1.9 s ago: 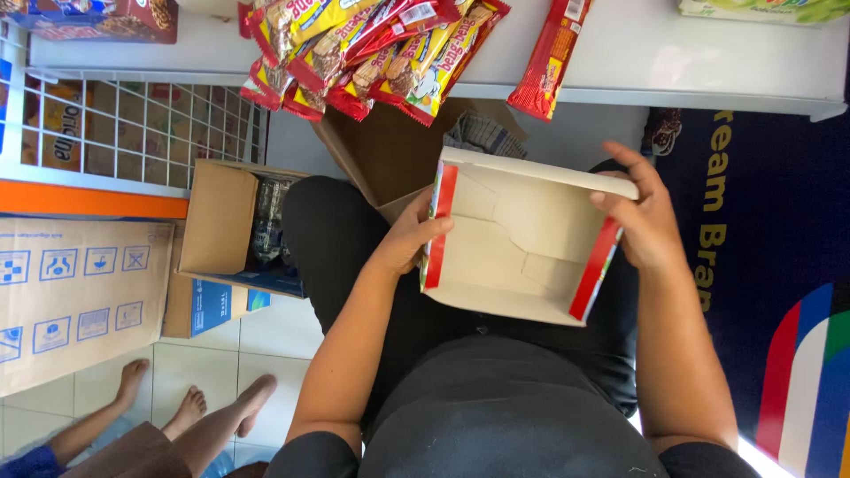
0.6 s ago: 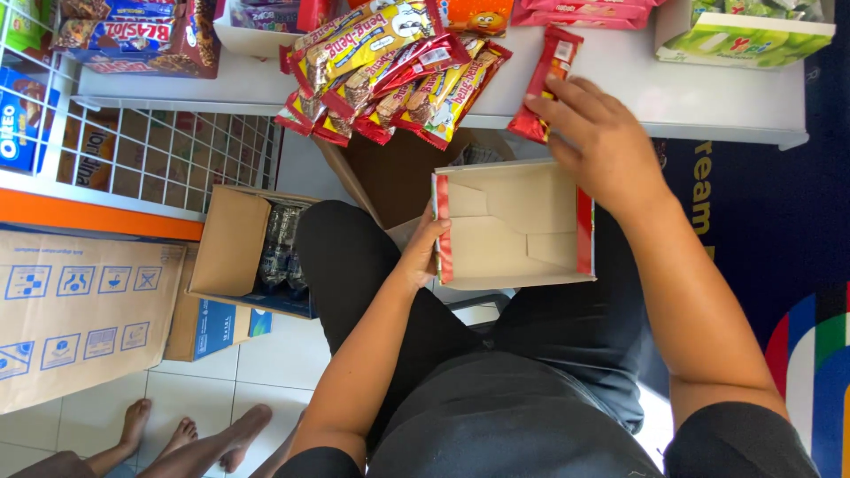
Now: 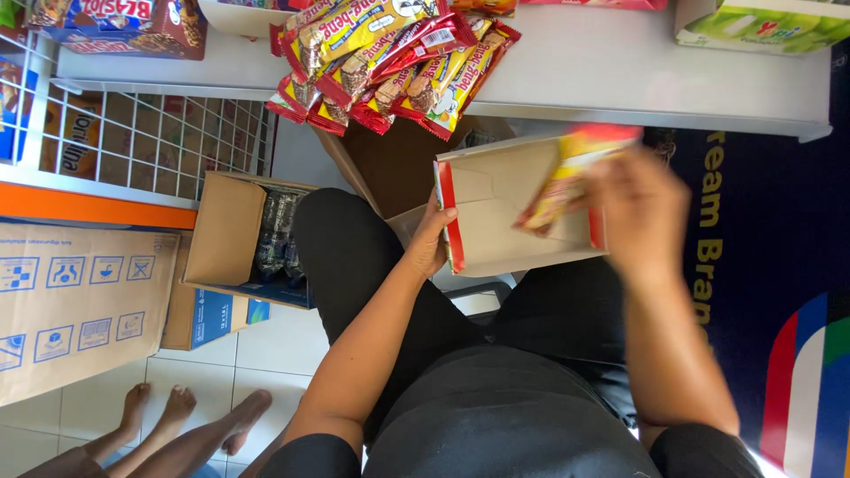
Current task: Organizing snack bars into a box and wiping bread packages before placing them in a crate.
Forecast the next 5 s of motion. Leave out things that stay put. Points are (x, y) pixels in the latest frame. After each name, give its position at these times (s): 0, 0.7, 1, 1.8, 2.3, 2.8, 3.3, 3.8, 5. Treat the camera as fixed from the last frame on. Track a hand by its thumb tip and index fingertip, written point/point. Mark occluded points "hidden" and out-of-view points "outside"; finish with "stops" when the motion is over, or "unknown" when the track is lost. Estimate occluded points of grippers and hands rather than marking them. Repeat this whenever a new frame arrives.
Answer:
red and white cardboard snack box: (521, 206) (523, 201) (519, 204) (508, 192) (514, 204) (510, 198) stops
red and yellow snack bar: (571, 175) (456, 213) (459, 217) (448, 207) (457, 210) stops
yellow snack bar with green-white patch: (467, 80) (467, 80) (467, 80) (568, 118) (529, 219) (487, 204) stops
yellow Beng-Beng snack bar: (361, 27) (361, 27) (361, 27) (361, 27) (361, 27) (361, 27) (361, 27) (359, 27) (524, 194)
left hand: (454, 210)/(452, 179) (443, 206)/(452, 183) (444, 203)/(451, 182) (428, 194)/(453, 190) (441, 196)/(450, 176) stops
right hand: (598, 169)/(597, 169) (458, 227)/(463, 194) (472, 209)/(471, 201) (629, 146)/(627, 132) (567, 178)/(546, 170) (490, 204)/(503, 158) (483, 214)/(487, 173) (409, 15)/outside (525, 183)/(542, 140)

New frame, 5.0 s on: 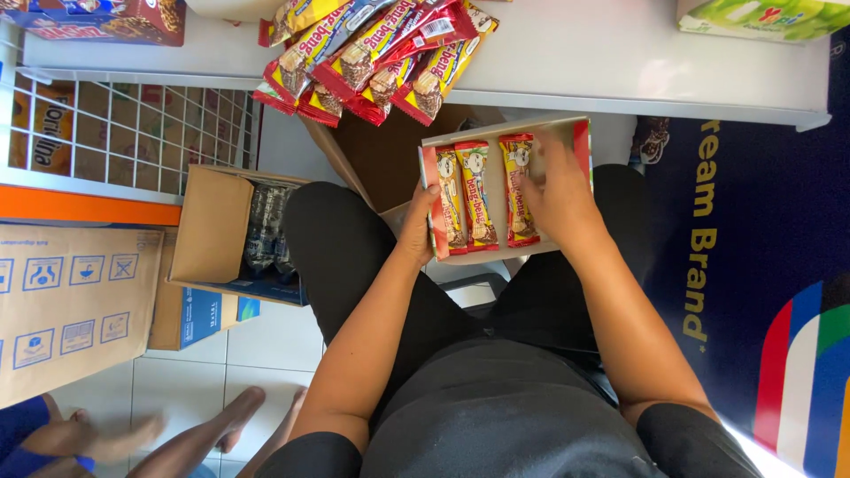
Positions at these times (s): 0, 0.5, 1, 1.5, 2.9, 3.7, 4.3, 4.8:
yellow snack bar with green-white patch: (477, 197) (476, 196) (473, 196) (478, 197) (475, 183) (480, 186) (473, 148) (478, 158)
yellow Beng-Beng snack bar: (519, 189) (510, 191) (505, 208) (519, 188) (515, 172) (517, 174) (512, 145) (514, 159)
red Beng-Beng snack bar: (425, 33) (425, 33) (366, 69) (674, 97) (541, 179) (536, 158) (480, 176) (455, 193)
left hand: (435, 187)/(442, 164) (433, 186)/(440, 163) (433, 184)/(441, 159) (434, 183)/(455, 180) (431, 178)/(449, 171) (443, 184)/(448, 164) (437, 187)/(445, 172) (437, 187)/(452, 172)
right hand: (519, 177)/(536, 133) (511, 124)/(514, 122) (373, 73)/(342, 47) (727, 83)/(755, 61) (579, 212)/(573, 198) (534, 185)/(552, 137) (479, 204)/(502, 151) (462, 207)/(465, 163)

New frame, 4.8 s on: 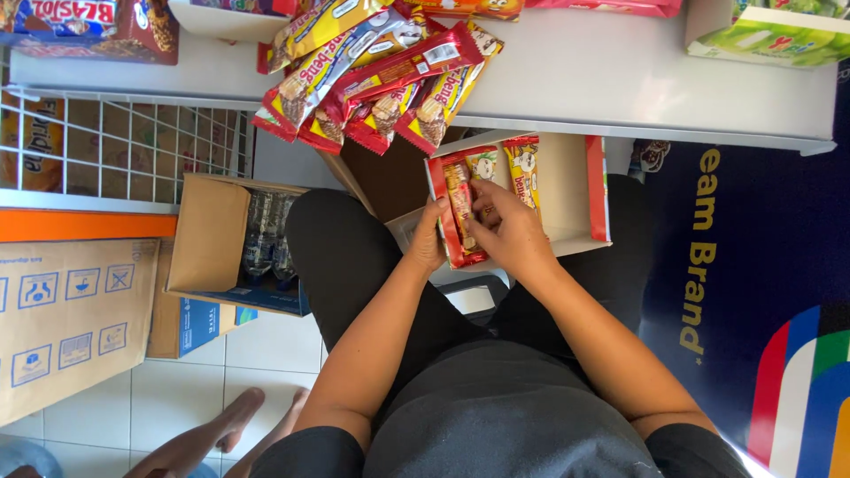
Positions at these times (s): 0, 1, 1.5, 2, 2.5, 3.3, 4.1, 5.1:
yellow snack bar with green-white patch: (485, 170) (488, 203) (489, 202) (486, 206) hidden hidden hidden hidden
yellow Beng-Beng snack bar: (523, 175) (526, 203) (524, 196) (518, 168) (518, 167) (525, 208) (521, 188) (521, 187)
red Beng-Beng snack bar: (405, 65) (391, 78) (462, 38) (526, 219) (482, 201) stops
yellow Beng-Beng snack bar: (449, 90) (449, 90) (449, 90) (449, 90) (449, 90) (459, 91) (571, 192) (567, 156)
right hand: (470, 225)/(473, 180) (436, 99)/(415, 54) (495, 81)/(482, 32) (549, 236)/(534, 206) (494, 221)/(495, 189) (465, 140)/(459, 83) (567, 209)/(569, 189) (526, 219)/(548, 199)

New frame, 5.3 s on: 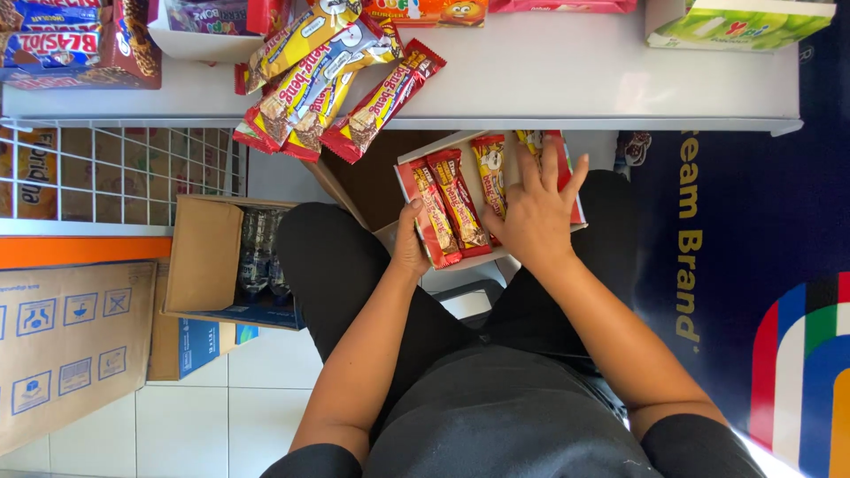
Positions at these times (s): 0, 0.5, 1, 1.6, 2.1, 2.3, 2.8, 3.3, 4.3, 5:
yellow Beng-Beng snack bar: (493, 179) (482, 193) (479, 189) (484, 191) (479, 188) (477, 188) (482, 189) stops
yellow Beng-Beng snack bar: (530, 146) (534, 152) (511, 150) (513, 188) (508, 180) (506, 181) (511, 185) (514, 185) (519, 186) (514, 180)
yellow Beng-Beng snack bar: (300, 42) (300, 42) (300, 42) (300, 42) (311, 51) (312, 50) (551, 99) (562, 194) (545, 181) (541, 174)
left hand: (418, 202)/(439, 190) (417, 200)/(438, 190) (413, 200)/(436, 188) (419, 195)/(435, 182) (414, 196)/(429, 178) (412, 195)/(426, 177) (418, 197)/(435, 181) (424, 198)/(439, 181) stops
right hand: (487, 212)/(514, 191) (502, 203)/(510, 181) (510, 195)/(501, 162) (430, 79)/(416, 44) (351, 58)/(345, 19) (354, 66)/(350, 25) (600, 97)/(615, 77) (564, 180)/(579, 155) (552, 188)/(592, 134) (542, 196)/(555, 149)

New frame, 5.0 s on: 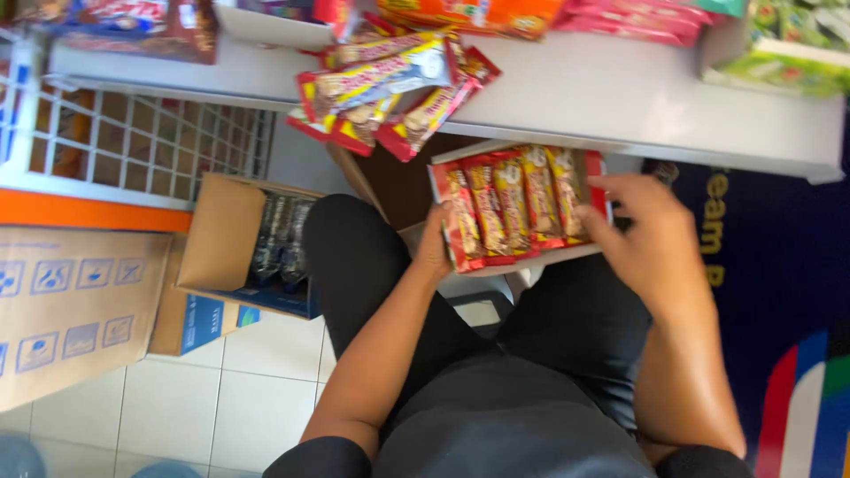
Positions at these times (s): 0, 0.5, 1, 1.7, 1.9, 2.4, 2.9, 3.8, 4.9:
red and white cardboard snack box: (518, 204) (512, 201) (526, 200) (514, 233) (495, 232) (480, 223) (481, 224) (394, 269) (361, 274)
yellow Beng-Beng snack bar: (513, 204) (513, 200) (517, 201) (507, 234) (492, 237) (482, 225) (483, 226) (399, 265) (362, 279)
red Beng-Beng snack bar: (462, 216) (464, 210) (468, 212) (450, 241) (436, 253) (432, 249) (436, 248) (347, 305) (319, 321)
red Beng-Beng snack bar: (489, 210) (488, 205) (493, 206) (478, 238) (465, 246) (458, 237) (459, 237) (375, 286) (340, 301)
yellow Beng-Beng snack bar: (539, 197) (539, 197) (544, 209) (529, 230) (516, 231) (504, 213) (508, 211) (427, 241) (383, 260)
yellow Beng-Beng snack bar: (568, 194) (567, 219) (575, 210) hidden hidden hidden hidden hidden hidden
yellow and grey snack bar: (379, 76) (367, 86) (603, 161) (558, 227) (544, 216) (524, 193) (531, 191) (456, 211) (407, 230)
left hand: (449, 203)/(468, 191) (448, 198)/(460, 177) (453, 201)/(465, 181) (438, 230)/(450, 205) (420, 242)/(442, 224) (414, 244)/(434, 224) (419, 243)/(433, 220) (320, 314)/(343, 279) (289, 326)/(316, 297)
right hand: (578, 216)/(597, 171) (408, 109)/(370, 49) (625, 186)/(622, 140) (574, 227)/(553, 200) (535, 251)/(597, 175) (522, 254)/(552, 245) (542, 231)/(573, 220) (473, 242)/(471, 188) (415, 62)/(408, 34)

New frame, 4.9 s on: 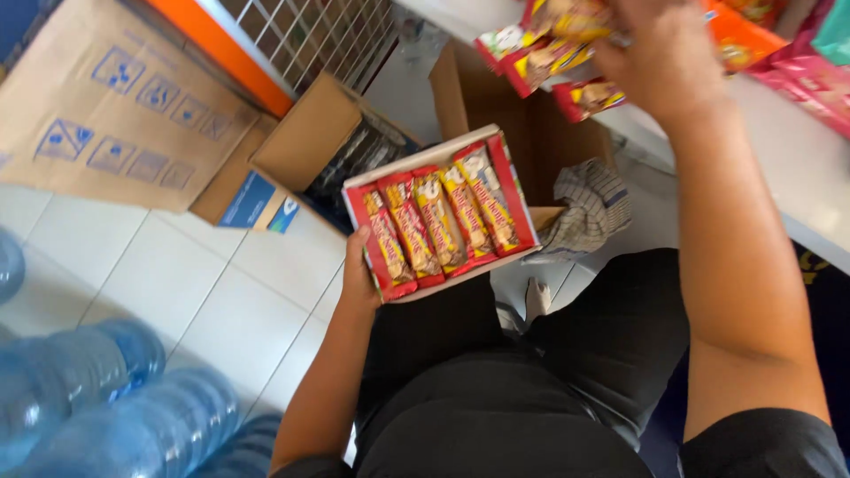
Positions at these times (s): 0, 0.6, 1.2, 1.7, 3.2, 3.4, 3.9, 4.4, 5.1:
yellow and grey snack bar: (490, 199) (515, 247) (506, 224) (499, 205) hidden (498, 200) (495, 196) hidden hidden
yellow Beng-Beng snack bar: (574, 19) (475, 213) (478, 212) (473, 215) (484, 230) (477, 208) (477, 202) (469, 202) (465, 203)
yellow Beng-Beng snack bar: (547, 61) (547, 61) (547, 61) (562, 58) (449, 218) stops
yellow snack bar with green-white patch: (509, 41) (509, 41) (509, 41) (509, 41) (509, 41) (509, 41) (542, 24) (479, 183) (489, 191)
right hand: (608, 45)/(618, 17) (488, 224)/(460, 216) (490, 243)/(468, 229) (604, 56)/(585, 31) (481, 218)/(467, 195) (565, 67)/(557, 31) (567, 47)/(565, 17) (466, 197)/(479, 162) (492, 227)/(511, 175)

